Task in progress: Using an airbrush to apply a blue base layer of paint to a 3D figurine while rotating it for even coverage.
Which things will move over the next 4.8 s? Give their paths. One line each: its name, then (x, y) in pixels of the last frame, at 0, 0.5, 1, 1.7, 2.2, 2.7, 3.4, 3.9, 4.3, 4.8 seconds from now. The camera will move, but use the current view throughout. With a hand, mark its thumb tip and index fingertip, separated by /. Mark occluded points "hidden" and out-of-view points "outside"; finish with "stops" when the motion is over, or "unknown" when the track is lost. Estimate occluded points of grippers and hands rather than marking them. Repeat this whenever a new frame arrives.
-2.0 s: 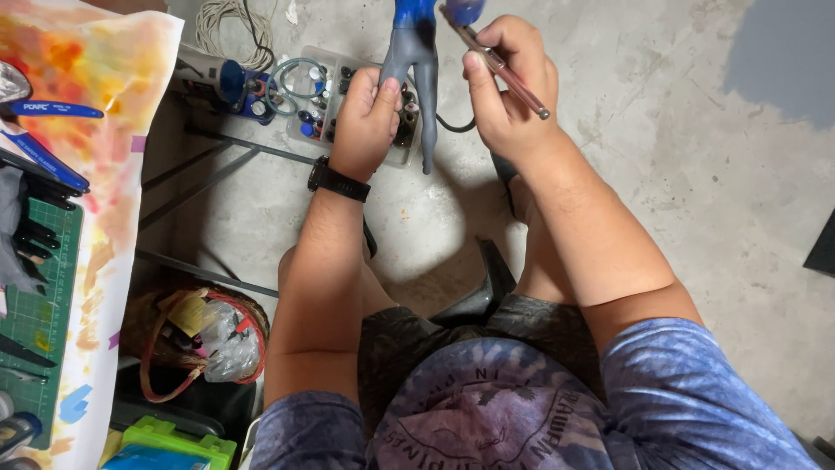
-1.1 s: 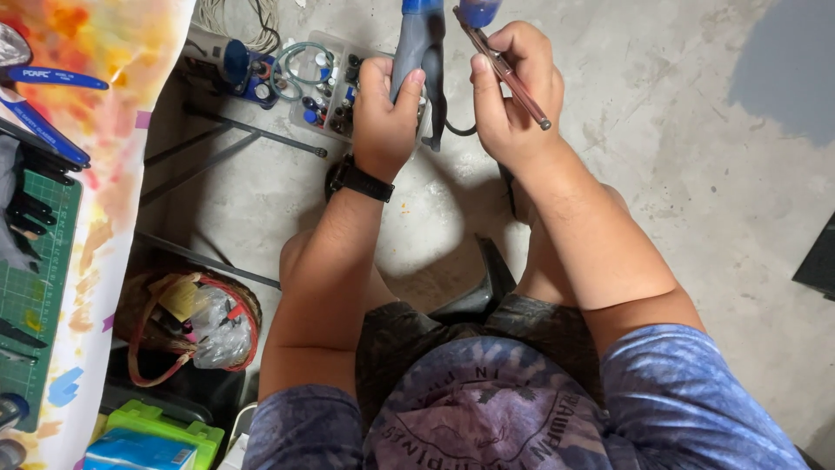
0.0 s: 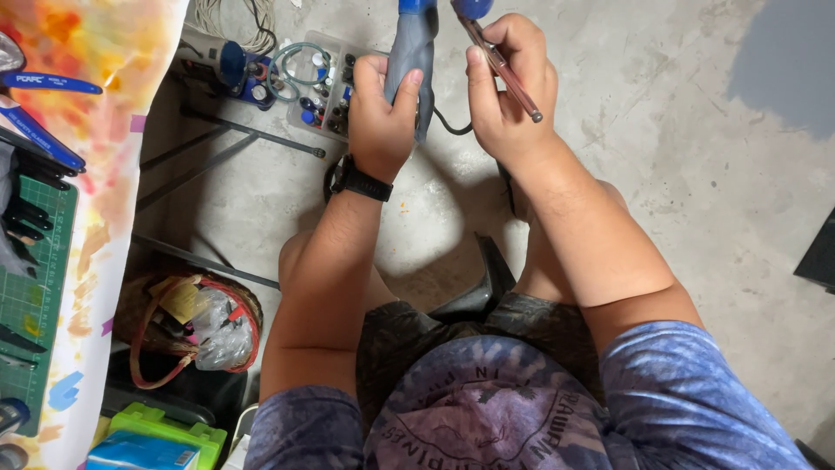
grey and blue figurine: (415, 37) (416, 36) (409, 20) (416, 26) (415, 27) (406, 18) (413, 23) (405, 17) (410, 22) (412, 25)
airbrush with blue paint cup: (493, 57) (489, 60) (507, 49) (485, 68) (484, 69) (513, 50) (500, 61) (511, 49) (521, 50) (503, 62)
left hand: (413, 74)/(396, 73) (413, 74)/(397, 74) (399, 63)/(400, 83) (405, 68)/(406, 85) (407, 69)/(406, 86) (390, 68)/(386, 56) (397, 69)/(392, 55) (389, 65)/(395, 59) (390, 66)/(400, 65) (392, 70)/(401, 64)
right hand: (478, 51)/(492, 41) (472, 56)/(485, 43) (493, 46)/(507, 18) (472, 63)/(481, 53) (467, 65)/(478, 54) (495, 45)/(511, 32) (483, 58)/(497, 44) (495, 45)/(510, 34) (503, 44)/(521, 36) (486, 58)/(500, 42)

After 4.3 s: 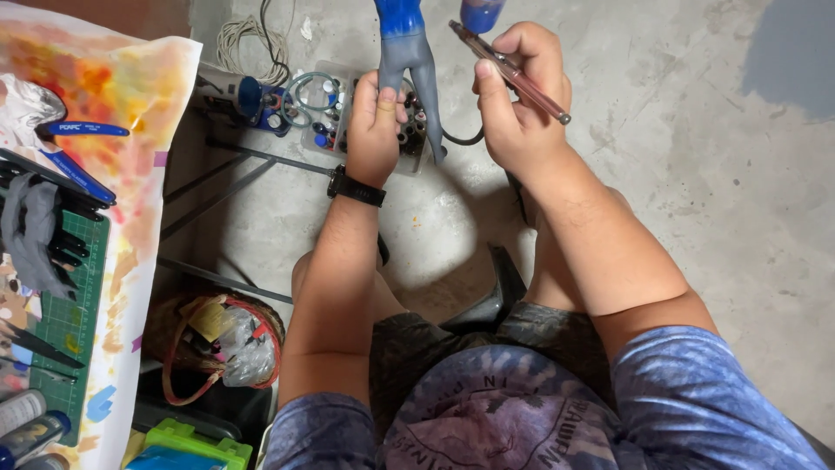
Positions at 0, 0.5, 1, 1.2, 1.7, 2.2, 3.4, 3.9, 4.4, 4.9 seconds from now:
grey and blue figurine: (404, 47) (407, 49) (407, 51) (409, 52) (414, 55) (416, 58) (407, 69) (407, 74) (408, 75) (399, 66)
airbrush with blue paint cup: (502, 67) (487, 79) (493, 75) (497, 71) (513, 63) (535, 51) (550, 92) (539, 107) (541, 96) (536, 108)
left hand: (388, 89)/(398, 87) (390, 92)/(399, 87) (389, 91)/(402, 94) (391, 90)/(404, 98) (391, 93)/(405, 95) (393, 93)/(406, 89) (380, 89)/(381, 60) (381, 90)/(383, 63) (381, 93)/(382, 64) (376, 86)/(376, 62)
right hand: (484, 63)/(501, 54) (471, 77)/(484, 61) (477, 71)/(489, 59) (479, 67)/(493, 58) (495, 60)/(513, 46) (517, 46)/(535, 34) (528, 86)/(543, 57) (518, 100)/(536, 84) (523, 90)/(542, 74) (517, 103)/(534, 71)

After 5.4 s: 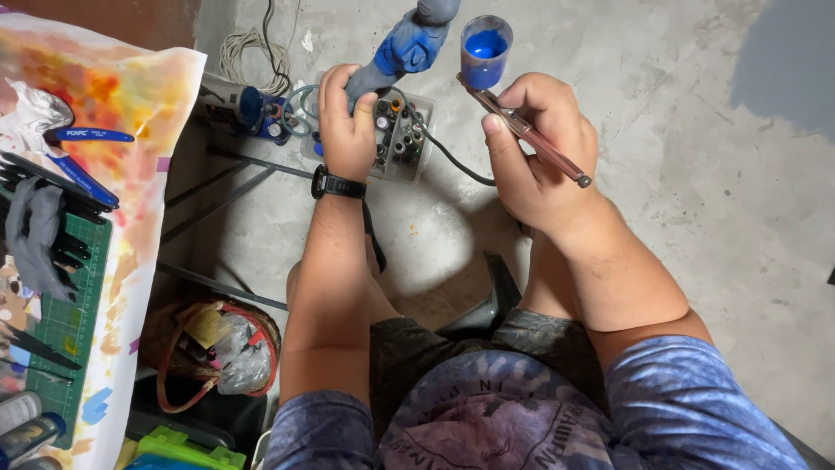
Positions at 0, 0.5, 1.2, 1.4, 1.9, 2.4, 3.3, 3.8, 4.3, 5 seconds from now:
grey and blue figurine: (381, 73) (384, 73) (391, 81) (395, 83) (402, 85) (401, 83) (390, 75) (407, 86) stops
airbrush with blue paint cup: (514, 121) (504, 126) (530, 104) (515, 110) (495, 113) (497, 105) (517, 93) (528, 85) stops
left hand: (368, 89)/(358, 68) (370, 89)/(363, 69) (372, 97)/(390, 80) (377, 98)/(393, 84) (381, 99)/(400, 87) (382, 98)/(399, 84) (385, 101)/(406, 98) (395, 107)/(408, 88) (392, 104)/(395, 81) (396, 107)/(399, 83)
right hand: (496, 119)/(512, 102) (485, 120)/(501, 107) (514, 102)/(527, 76) (501, 107)/(511, 85) (479, 110)/(495, 94) (480, 103)/(496, 88) (500, 91)/(516, 64) (508, 82)/(521, 57) (506, 87)/(520, 74) (508, 83)/(525, 72)

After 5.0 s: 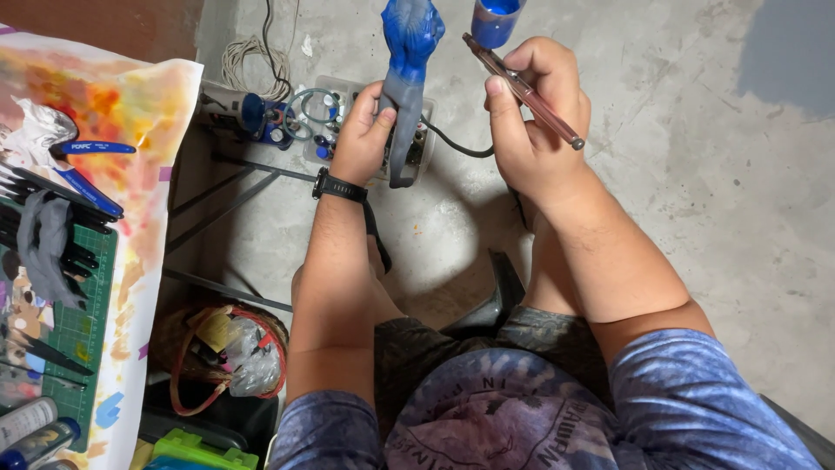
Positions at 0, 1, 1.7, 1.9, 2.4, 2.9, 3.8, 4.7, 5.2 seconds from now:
grey and blue figurine: (404, 86) (413, 95) (414, 97) (415, 96) (403, 77) (390, 67) stops
airbrush with blue paint cup: (515, 85) (526, 82) (512, 90) (509, 91) (521, 74) (506, 60) (490, 70) (498, 63) (486, 71)
left hand: (392, 107)/(394, 83) (414, 132)/(429, 122) (414, 130)/(429, 124) (413, 132)/(429, 124) (397, 110)/(401, 103) (382, 101)/(372, 79) stops
right hand: (497, 79)/(514, 68) (507, 77)/(521, 52) (494, 87)/(510, 72) (492, 88)/(506, 74) (504, 71)/(520, 44) (492, 57)/(502, 35) (474, 68)/(487, 58) (484, 59)/(495, 50) (471, 69)/(483, 59)

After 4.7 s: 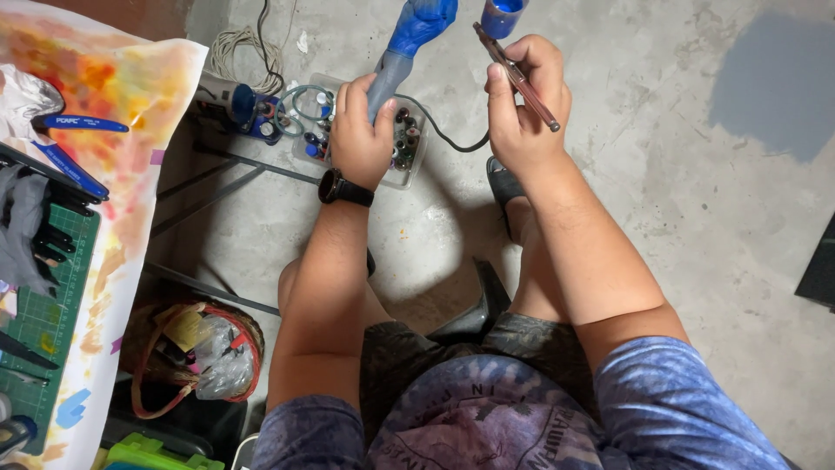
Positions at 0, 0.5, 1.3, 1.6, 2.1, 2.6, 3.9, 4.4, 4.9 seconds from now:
grey and blue figurine: (394, 65) (393, 67) (329, 32) (323, 34) (319, 34) (314, 19) (380, 40) (427, 63) (463, 17)
airbrush with blue paint cup: (511, 73) (500, 80) (522, 45) (521, 46) (524, 46) (522, 45) (460, 70) (459, 99) (494, 61)
left hand: (389, 101)/(374, 78) (388, 101)/(375, 79) (348, 80)/(319, 64) (343, 79)/(315, 64) (341, 78)/(313, 60) (334, 78)/(318, 58) (403, 107)/(416, 82) (433, 119)/(437, 111) (425, 116)/(417, 94)
right hand: (499, 69)/(510, 61) (485, 77)/(498, 69) (509, 39)/(499, 25) (508, 40)/(492, 35) (511, 38)/(496, 33) (508, 41)/(496, 32) (433, 88)/(435, 65) (421, 108)/(424, 90) (455, 56)/(470, 48)

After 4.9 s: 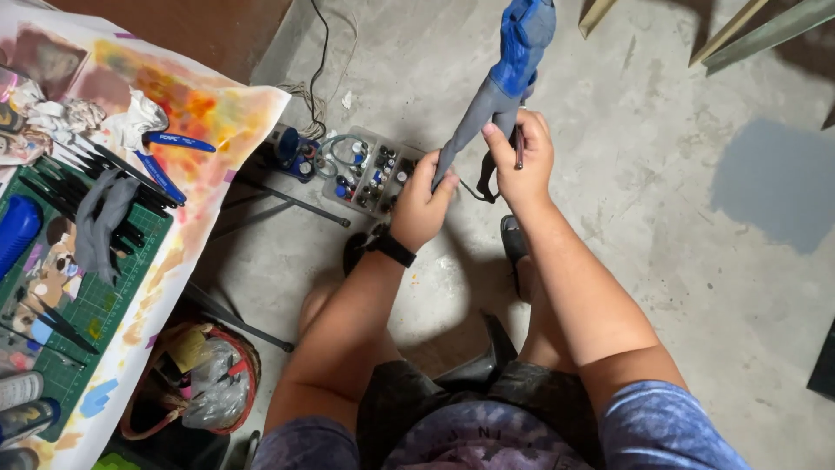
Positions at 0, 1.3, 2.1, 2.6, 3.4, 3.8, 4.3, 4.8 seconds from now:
grey and blue figurine: (496, 98) (461, 92) (472, 106) (474, 108) (471, 109) (473, 110) (471, 111) (446, 77)
airbrush with blue paint cup: (519, 134) (565, 149) (570, 143) (553, 150) (545, 151) (539, 151) (537, 146) (539, 139)
left hand: (455, 173)/(449, 154) (444, 156)/(452, 157) (450, 164)/(459, 165) (449, 164)/(459, 165) (446, 163)/(453, 159) (446, 164)/(449, 160) (442, 162)/(445, 157) (428, 153)/(434, 150)
right hand: (487, 126)/(500, 122) (555, 145)/(567, 128) (558, 133)/(572, 126) (542, 144)/(554, 135) (534, 145)/(547, 136) (530, 149)/(544, 138) (528, 140)/(538, 135) (530, 135)/(544, 112)

